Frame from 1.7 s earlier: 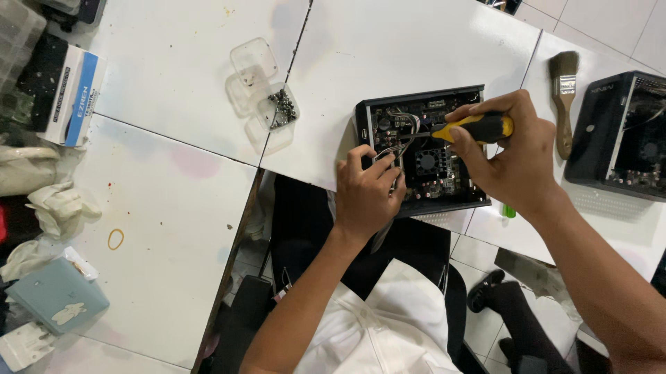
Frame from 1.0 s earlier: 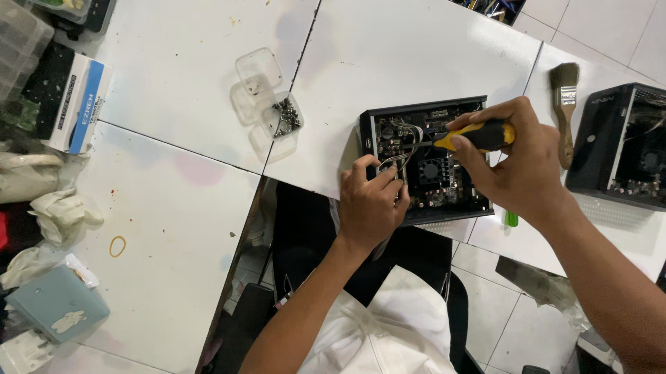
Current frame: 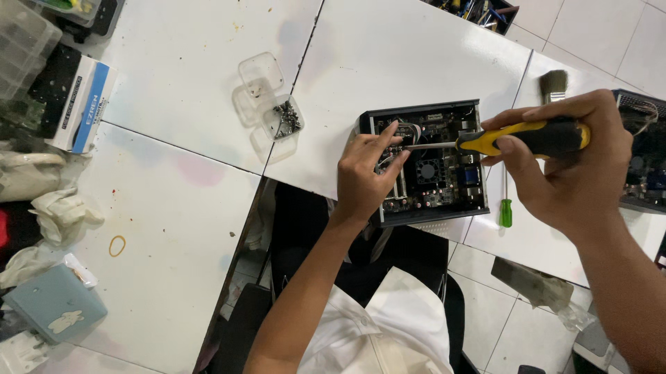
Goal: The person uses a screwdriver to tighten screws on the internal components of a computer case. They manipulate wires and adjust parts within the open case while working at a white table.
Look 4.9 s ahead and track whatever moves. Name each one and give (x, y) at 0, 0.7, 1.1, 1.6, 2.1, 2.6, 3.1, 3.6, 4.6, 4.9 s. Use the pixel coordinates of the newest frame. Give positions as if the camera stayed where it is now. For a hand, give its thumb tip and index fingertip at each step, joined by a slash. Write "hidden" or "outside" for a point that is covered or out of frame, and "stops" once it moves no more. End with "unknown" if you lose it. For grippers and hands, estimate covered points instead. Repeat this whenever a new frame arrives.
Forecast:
yellow and black screwdriver: (499, 140) (519, 143) (523, 144) (527, 145) (531, 141) (476, 112) (449, 99) (439, 98) (441, 110) (424, 127)
left hand: (406, 153)/(394, 123) (407, 150)/(400, 128) (410, 151)/(405, 131) (414, 154)/(405, 129) (406, 153)/(391, 124) (410, 193)/(411, 187) stops
right hand: (501, 141)/(534, 116) (523, 135)/(563, 117) (530, 139)/(572, 116) (536, 142)/(578, 117) (538, 133)/(582, 114) (473, 106)/(503, 89) (436, 100)/(463, 81) (426, 99)/(450, 79) (427, 118)/(451, 92) (414, 133)/(430, 116)

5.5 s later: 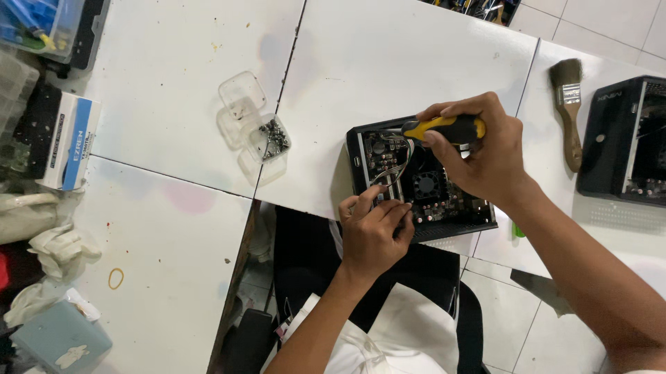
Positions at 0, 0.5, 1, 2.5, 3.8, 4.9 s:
yellow and black screwdriver: (433, 130) (455, 134) (520, 158) (470, 200) (465, 196) (506, 208)
left hand: (408, 212)/(411, 210) (416, 213)/(413, 205) (400, 170)/(373, 136) (379, 192)/(379, 178) (403, 213)/(383, 184) (405, 195)/(388, 161)
right hand: (423, 135)/(447, 115) (455, 141)/(483, 114) (531, 155)/(572, 130) (464, 206)/(486, 184) (458, 201)/(480, 180) (509, 218)/(540, 188)

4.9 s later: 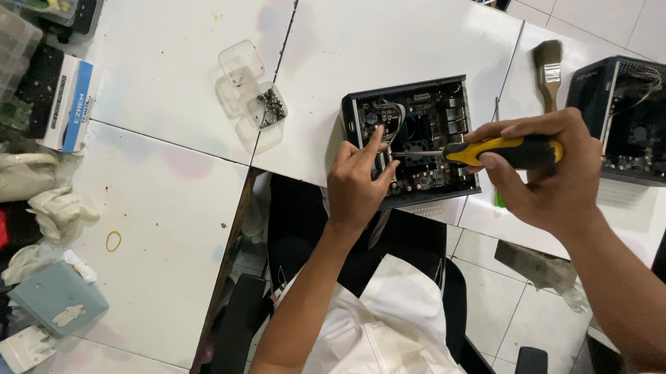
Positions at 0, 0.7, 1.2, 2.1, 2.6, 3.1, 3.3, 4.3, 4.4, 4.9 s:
yellow and black screwdriver: (483, 154) (504, 158) (509, 168) (512, 176) (495, 168) (490, 158) (489, 154) (475, 93) stops
left hand: (394, 162)/(379, 126) (397, 158)/(383, 131) (398, 162)/(385, 133) (399, 165)/(387, 137) (400, 169)/(403, 149) (393, 160)/(386, 131) (388, 154)/(383, 122) (415, 172)/(400, 144) (413, 172)/(400, 144) (410, 171)/(399, 147)
right hand: (485, 162)/(513, 134) (512, 165)/(546, 136) (516, 176)/(552, 144) (518, 186)/(556, 155) (484, 169)/(521, 147) (488, 161)/(521, 143) (489, 153)/(524, 140) (467, 92)/(505, 73) (472, 90)/(514, 75) (466, 91)/(499, 77)

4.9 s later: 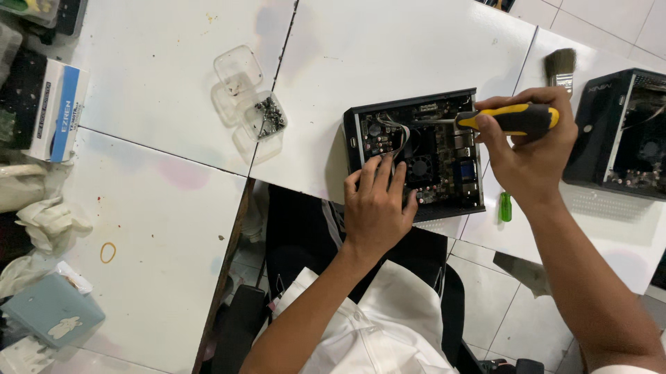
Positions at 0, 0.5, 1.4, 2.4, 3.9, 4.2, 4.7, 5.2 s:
yellow and black screwdriver: (489, 119) (491, 113) (494, 115) (483, 71) (525, 109) (523, 120) (527, 130) (548, 149)
left hand: (414, 189)/(404, 165) (413, 189)/(403, 164) (411, 190)/(402, 165) (413, 190)/(403, 166) (407, 173)/(400, 149) (425, 160)/(402, 132) (422, 155)/(411, 149) (426, 165)/(417, 156)
right hand: (477, 115)/(514, 102) (480, 105)/(519, 95) (477, 111)/(510, 101) (456, 75)/(487, 52) (501, 107)/(554, 76) (503, 116)/(554, 86) (503, 127)/(560, 95) (518, 148)/(586, 115)

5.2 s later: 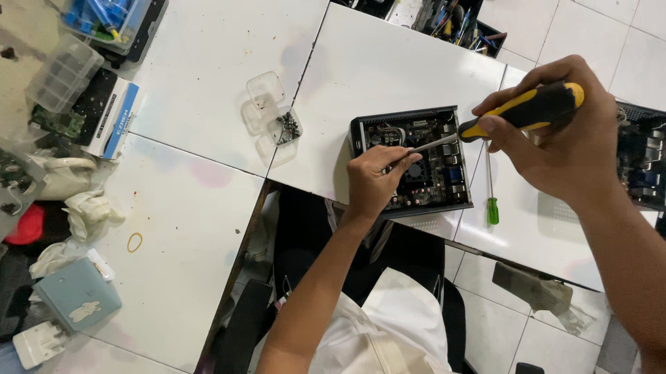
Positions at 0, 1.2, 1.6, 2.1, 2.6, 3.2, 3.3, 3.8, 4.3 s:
yellow and black screwdriver: (502, 121) (495, 157) (490, 163) (489, 153) (489, 148) (501, 146) (502, 146) (501, 143) (499, 141)
left hand: (418, 159)/(411, 152) (408, 166)/(401, 159) (407, 167)/(400, 162) (408, 165)/(403, 159) (406, 160)/(401, 152) (408, 156)/(405, 132) (409, 156)/(403, 130) (409, 153)/(404, 127) (409, 154)/(398, 123)
right hand: (481, 122)/(523, 93) (485, 148)/(536, 145) (479, 150)/(524, 155) (482, 139)/(527, 140) (479, 135)/(520, 135) (486, 135)/(538, 133) (486, 136)/(534, 133) (480, 141)/(533, 128) (480, 137)/(535, 127)

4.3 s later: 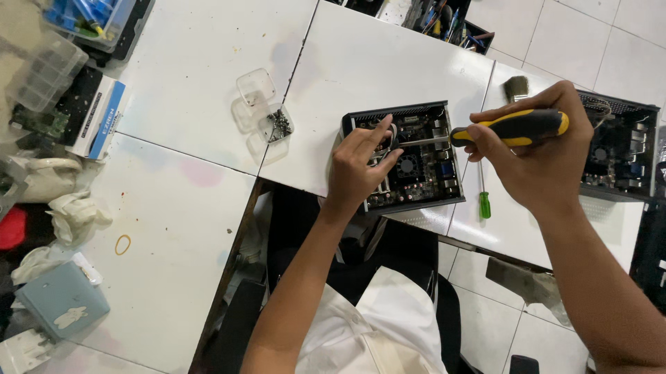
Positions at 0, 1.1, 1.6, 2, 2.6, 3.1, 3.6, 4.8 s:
yellow and black screwdriver: (487, 132) (422, 139) (405, 146) (410, 141) (408, 137) (408, 137) (416, 137) (401, 161)
left hand: (400, 149)/(388, 117) (363, 159)/(349, 139) (363, 158)/(349, 139) (363, 157)/(349, 138) (363, 158)/(348, 140) (361, 156)/(349, 139) (361, 157)/(347, 140) (363, 160)/(355, 143)
right hand: (468, 128)/(521, 116) (406, 138)/(426, 128) (388, 146)/(407, 133) (395, 143)/(415, 130) (391, 137)/(412, 126) (391, 137)/(411, 126) (400, 138)/(422, 126) (385, 159)/(405, 153)

